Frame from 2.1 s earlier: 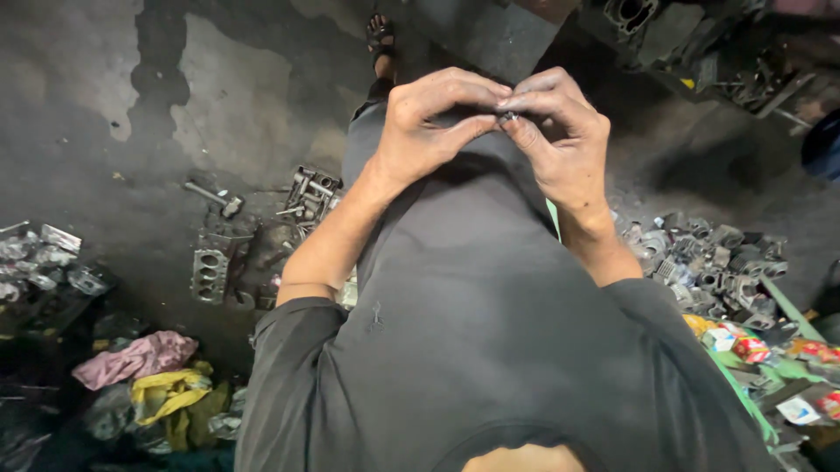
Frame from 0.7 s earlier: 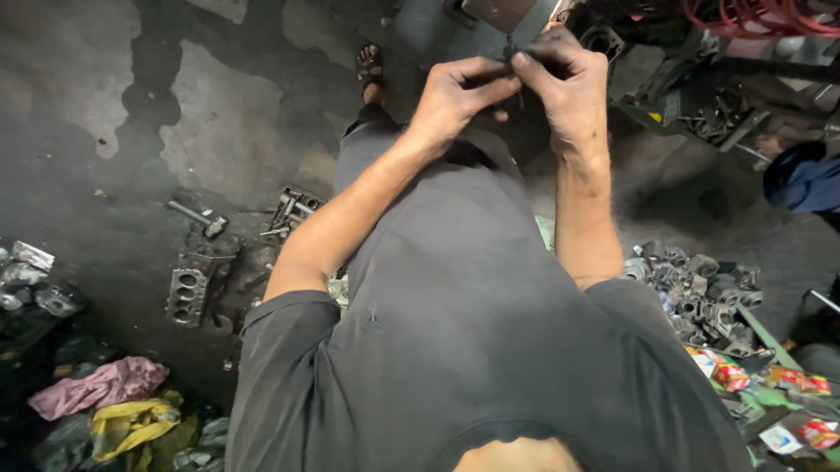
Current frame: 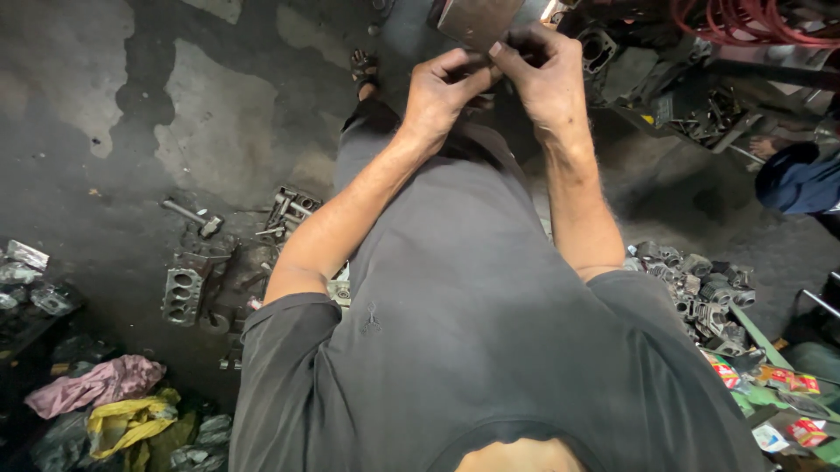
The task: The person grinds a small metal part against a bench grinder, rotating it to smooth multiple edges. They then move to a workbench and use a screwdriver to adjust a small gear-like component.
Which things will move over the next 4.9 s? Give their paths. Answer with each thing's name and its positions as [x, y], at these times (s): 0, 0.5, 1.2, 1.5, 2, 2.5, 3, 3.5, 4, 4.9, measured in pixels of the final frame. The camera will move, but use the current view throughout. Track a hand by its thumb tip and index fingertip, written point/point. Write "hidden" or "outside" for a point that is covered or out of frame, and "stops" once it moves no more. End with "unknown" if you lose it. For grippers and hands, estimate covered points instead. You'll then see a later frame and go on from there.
small metal bit: [493, 63] [491, 59] [505, 113] [506, 126] [507, 78] [496, 64] [495, 63] [516, 108] [506, 88] [495, 65]
left hand: [495, 68]/[499, 61] [496, 63]/[497, 61] [492, 120]/[499, 98] [492, 127]/[502, 103] [494, 101]/[495, 78] [494, 72]/[499, 68] [493, 69]/[499, 61] [496, 120]/[508, 97] [492, 104]/[501, 78] [492, 68]/[495, 56]
right hand: [493, 47]/[496, 48] [493, 43]/[494, 42] [505, 113]/[514, 96] [503, 131]/[514, 107] [500, 86]/[514, 76] [491, 48]/[494, 49] [492, 44]/[496, 45] [515, 111]/[522, 96] [499, 99]/[514, 82] [496, 46]/[496, 47]

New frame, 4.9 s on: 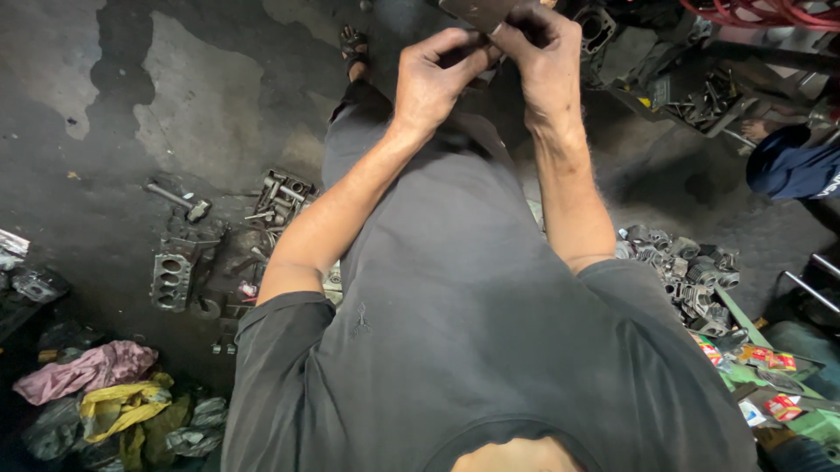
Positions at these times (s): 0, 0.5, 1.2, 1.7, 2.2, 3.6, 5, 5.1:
small metal bit: [493, 47] [494, 45] [514, 82] [504, 45] [497, 45] [513, 71] [498, 50] [499, 49]
left hand: [490, 50]/[494, 37] [492, 49]/[494, 38] [489, 95]/[504, 68] [498, 77]/[498, 57] [494, 52]/[497, 38] [500, 86]/[502, 58] [492, 46]/[491, 40] [496, 45]/[494, 38]
right hand: [495, 26]/[495, 27] [493, 26]/[497, 28] [508, 89]/[519, 70] [503, 52]/[514, 43] [496, 26]/[497, 24] [507, 77]/[520, 60] [494, 23]/[495, 19] [496, 24]/[498, 20]

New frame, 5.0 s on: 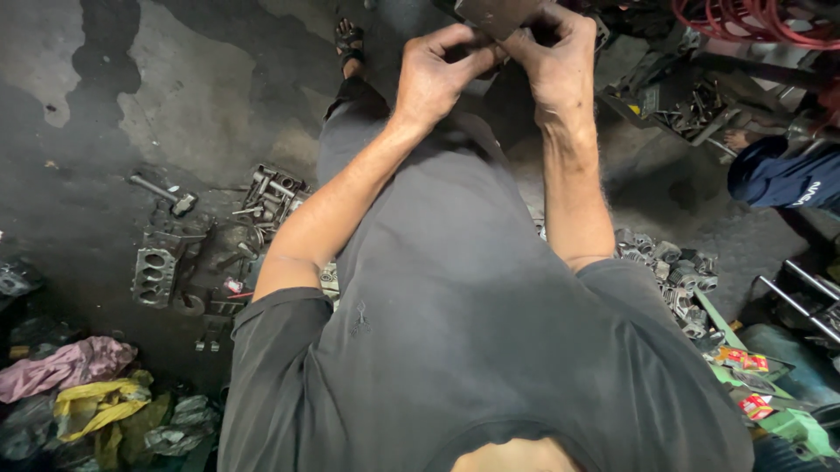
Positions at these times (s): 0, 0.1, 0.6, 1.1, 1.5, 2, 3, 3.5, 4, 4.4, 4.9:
small metal bit: [503, 55] [504, 55] [528, 116] [519, 131] [475, 134] [279, 91] outside hidden hidden outside outside
left hand: [497, 51]/[496, 45] [501, 50]/[499, 43] [510, 118]/[518, 99] [504, 138]/[514, 117] [464, 152]/[465, 134] [278, 121]/[261, 100] outside unknown
right hand: [500, 29]/[502, 25] [503, 30]/[504, 26] [523, 119]/[534, 99] [517, 134]/[527, 113] [474, 142]/[483, 123] [288, 106]/[291, 86] unknown

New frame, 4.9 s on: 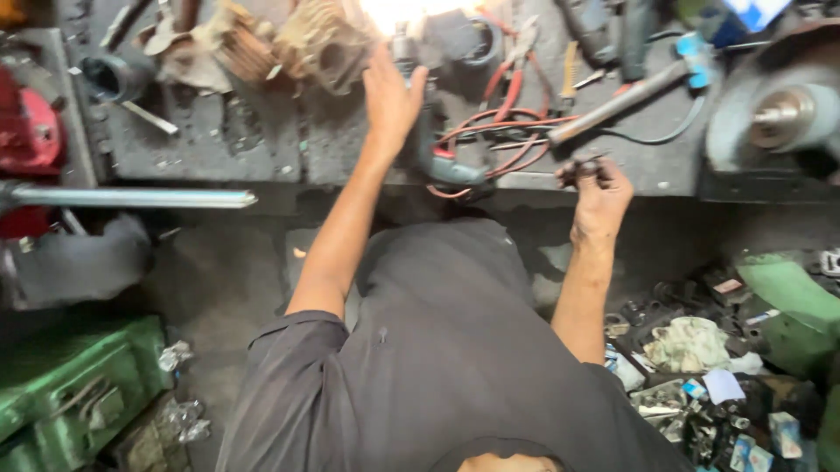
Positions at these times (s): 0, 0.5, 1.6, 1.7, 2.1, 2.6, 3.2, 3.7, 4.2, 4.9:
small metal bit: [591, 161] [509, 143] [321, 130] [323, 121] [308, 135] [289, 152] [297, 150] [305, 152] [313, 131] [318, 126]
teal electric drill with red trigger: [425, 125] [397, 136] [376, 144] [373, 140] [364, 158] [350, 158] [360, 153] [367, 154] [372, 149] [373, 143]
steel chuck key: hidden hidden hidden hidden hidden hidden hidden hidden [394, 111] [408, 93]
left hand: [429, 49]/[380, 11] [388, 100]/[338, 70] [344, 132]/[313, 95] [347, 136]/[315, 99] [326, 115]/[326, 128] [315, 119]/[320, 134] [318, 127]/[320, 143] [325, 129]/[325, 137] [333, 109]/[328, 113] [336, 105]/[333, 111]
right hand: [583, 159]/[574, 157] [528, 136]/[521, 131] [328, 119]/[304, 114] [343, 118]/[317, 99] [361, 164]/[358, 130] [357, 162]/[352, 126] [370, 166]/[354, 121] [371, 166]/[341, 119] [375, 111]/[384, 96] [387, 85]/[391, 77]

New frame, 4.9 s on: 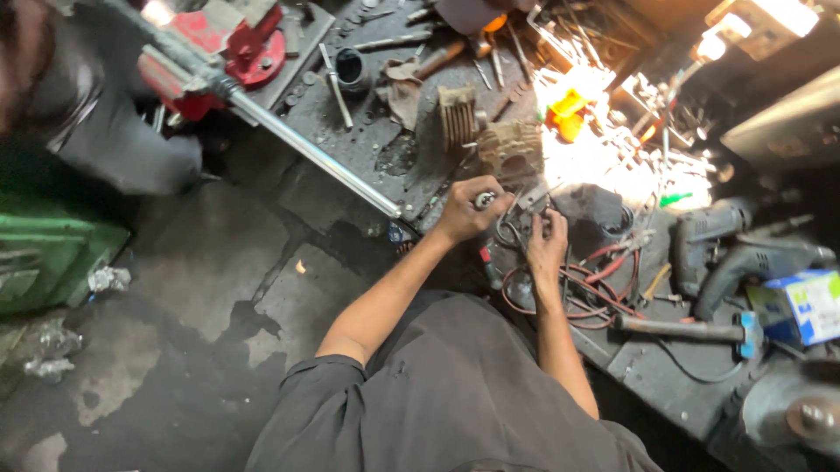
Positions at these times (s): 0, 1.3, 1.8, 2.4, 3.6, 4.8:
steel chuck key: [546, 220] [496, 215] [490, 214] [472, 236] [473, 243] [462, 238]
flat metal file: [533, 195] [533, 195] [533, 195] [533, 195] [663, 228] [500, 224]
left hand: [512, 196]/[503, 198] [486, 216]/[483, 188] [484, 217]/[485, 190] [488, 240]/[485, 182] [482, 223]/[482, 205] [484, 222]/[481, 204]
right hand: [535, 205]/[541, 202] [502, 225]/[505, 210] [495, 220]/[496, 209] [483, 220]/[488, 220] [625, 269]/[624, 241] [486, 237]/[479, 235]

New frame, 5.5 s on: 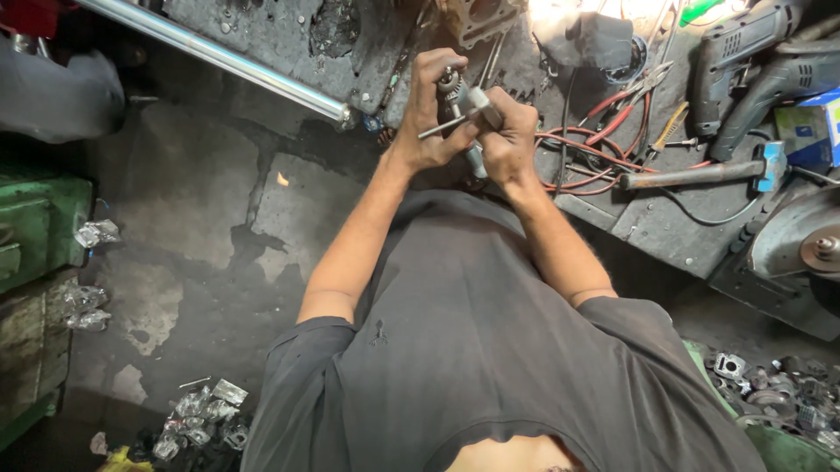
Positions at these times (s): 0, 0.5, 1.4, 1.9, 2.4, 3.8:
small metal bit: [448, 73] [454, 75] [415, 99] [408, 99] [414, 87] [436, 65]
teal electric drill with red trigger: [461, 121] [466, 125] [445, 113] [442, 115] [447, 106] [461, 107]
steel chuck key: [444, 126] [454, 128] [434, 141] [431, 140] [434, 132] [444, 119]
flat metal file: [483, 108] [770, 279] [734, 249] [753, 251] [751, 220] [793, 163]
left hand: [477, 127]/[454, 62] [464, 99]/[459, 69] [436, 107]/[429, 88] [432, 110]/[423, 94] [437, 99]/[427, 81] [458, 83]/[452, 64]
right hand: [479, 122]/[478, 115] [666, 205]/[692, 185] [610, 203]/[612, 177] [657, 234]/[659, 204] [659, 194]/[670, 177] [707, 147]/[709, 134]

